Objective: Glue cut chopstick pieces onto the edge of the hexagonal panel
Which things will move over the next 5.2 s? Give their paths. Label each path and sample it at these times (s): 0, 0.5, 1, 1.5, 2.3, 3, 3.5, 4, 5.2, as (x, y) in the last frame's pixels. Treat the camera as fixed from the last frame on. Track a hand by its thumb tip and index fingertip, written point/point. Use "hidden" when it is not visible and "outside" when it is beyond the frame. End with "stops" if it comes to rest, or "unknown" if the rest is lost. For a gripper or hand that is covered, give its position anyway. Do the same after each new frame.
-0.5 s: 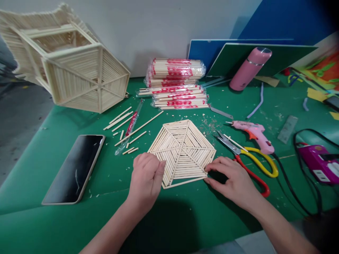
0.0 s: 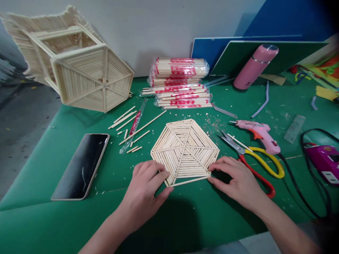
short cut chopstick piece: (141, 136) (141, 136) (141, 136) (141, 136) (141, 136) (141, 136) (141, 136) (141, 136) (151, 157)
left hand: (170, 184)/(171, 177) (168, 190)/(172, 187) (167, 190)/(171, 186) (176, 187)/(180, 179) (175, 183)/(177, 177) (175, 188)/(175, 179) (174, 186)/(176, 179) (174, 191)/(175, 177) (157, 153)/(156, 160)
right hand: (212, 178)/(209, 172) (211, 177)/(209, 172) (212, 177)/(209, 172) (212, 177)/(209, 172) (212, 177)/(209, 172) (211, 178)/(209, 173) (211, 179)/(209, 173) (211, 180)/(210, 174) (229, 174)/(227, 167)

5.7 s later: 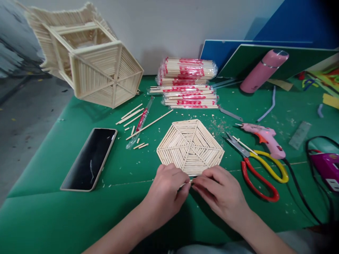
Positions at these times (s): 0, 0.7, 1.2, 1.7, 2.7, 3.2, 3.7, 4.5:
short cut chopstick piece: (190, 182) (195, 176) (187, 177) (187, 179) (189, 176) (190, 176) (152, 149) (155, 137)
left hand: (189, 182)/(189, 190) (184, 186)/(189, 192) (187, 187)/(191, 190) (174, 175)/(178, 174) (181, 179)/(181, 185) (182, 178)/(182, 185) (163, 155)/(165, 158) (145, 128)/(142, 132)
right hand: (197, 186)/(192, 184) (203, 180)/(200, 168) (203, 175)/(195, 170) (198, 180)/(193, 182) (197, 178)/(193, 180) (199, 178)/(194, 180) (210, 167)/(204, 158) (211, 170)/(205, 163)

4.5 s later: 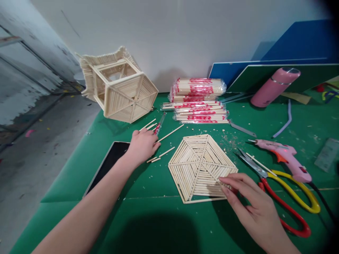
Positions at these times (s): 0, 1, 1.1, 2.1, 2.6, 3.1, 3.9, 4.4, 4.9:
long wooden chopstick: (162, 139) (188, 187) (187, 186) (186, 190) (184, 198) (203, 200) (232, 198) (230, 197) (229, 196)
left hand: (159, 142)/(156, 145) (181, 193)/(186, 191) (182, 193)/(185, 191) (184, 197)/(189, 189) (182, 201)/(186, 197) (191, 205)/(197, 203) (188, 188)/(191, 187) (186, 191)/(192, 191) (191, 196)/(196, 199)
right hand: (226, 191)/(219, 182) (236, 176)/(226, 174) (232, 176)/(225, 174) (263, 195)/(260, 185) (242, 205)/(237, 195) (230, 207)/(222, 194) (233, 203)/(222, 196) (227, 203)/(220, 200) (227, 201)/(219, 198)

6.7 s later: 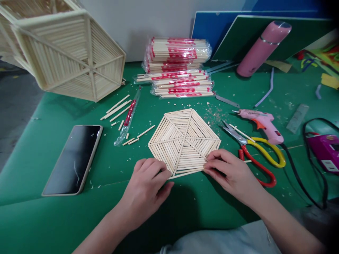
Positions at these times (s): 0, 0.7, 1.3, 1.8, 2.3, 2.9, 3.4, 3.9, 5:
long wooden chopstick: (211, 167) (211, 166) (211, 164) (211, 165) (211, 164) (217, 161) (212, 165) (212, 168) (184, 134)
left hand: (169, 179)/(172, 180) (178, 175)/(180, 179) (179, 171)/(178, 178) (176, 167)/(175, 174) (169, 158)/(170, 159) (172, 159)/(173, 159) (194, 169)/(198, 165) (198, 173)/(197, 175) (173, 153)/(173, 149)
right hand: (209, 169)/(205, 171) (208, 169)/(204, 171) (207, 168)/(204, 170) (211, 168)/(206, 168) (210, 168)/(206, 168) (213, 164)/(209, 165) (209, 167)/(205, 168) (206, 172)/(200, 171) (262, 154)/(263, 156)

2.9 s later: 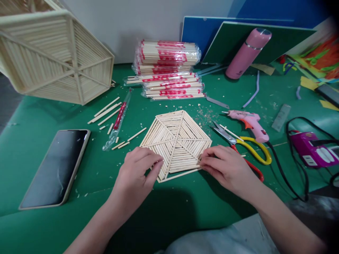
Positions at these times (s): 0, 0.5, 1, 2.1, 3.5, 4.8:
long wooden chopstick: (208, 162) (203, 166) (202, 169) (173, 137) (179, 130) (209, 155)
scissors with red and yellow handles: (239, 147) (239, 147) (239, 147) (238, 147) (216, 176) (210, 189)
left hand: (162, 162)/(164, 162) (185, 172)/(188, 167) (188, 175)/(189, 177) (162, 156)/(163, 152) (165, 155)/(170, 155) (181, 174)/(189, 186)
right hand: (204, 165)/(200, 167) (200, 168)/(196, 170) (196, 174)/(191, 173) (250, 153)/(251, 155) (203, 188)/(210, 164) (209, 202)/(203, 184)

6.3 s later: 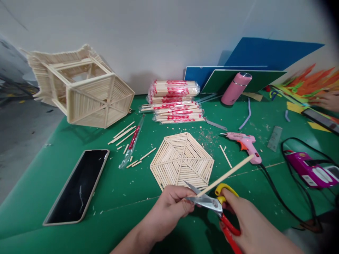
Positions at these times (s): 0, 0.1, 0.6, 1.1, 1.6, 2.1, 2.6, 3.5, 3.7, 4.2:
long wooden chopstick: (218, 182) (218, 178) (219, 179) (218, 180) (216, 178) (223, 191) (217, 183) (207, 172) (207, 169) (217, 176)
scissors with red and yellow handles: (222, 211) (222, 209) (221, 210) (219, 207) (219, 208) (222, 213) (221, 210) (219, 205) (216, 201) (225, 211)
left hand: (199, 204)/(201, 215) (199, 198)/(203, 210) (199, 200)/(203, 214) (194, 196)/(200, 208) (199, 197)/(205, 204) (207, 216)/(194, 225) unknown
right hand: (223, 222)/(222, 215) (223, 222)/(221, 212) (215, 223)/(217, 208) (213, 223)/(214, 197) (221, 225)/(213, 204) (222, 228)/(213, 200) unknown

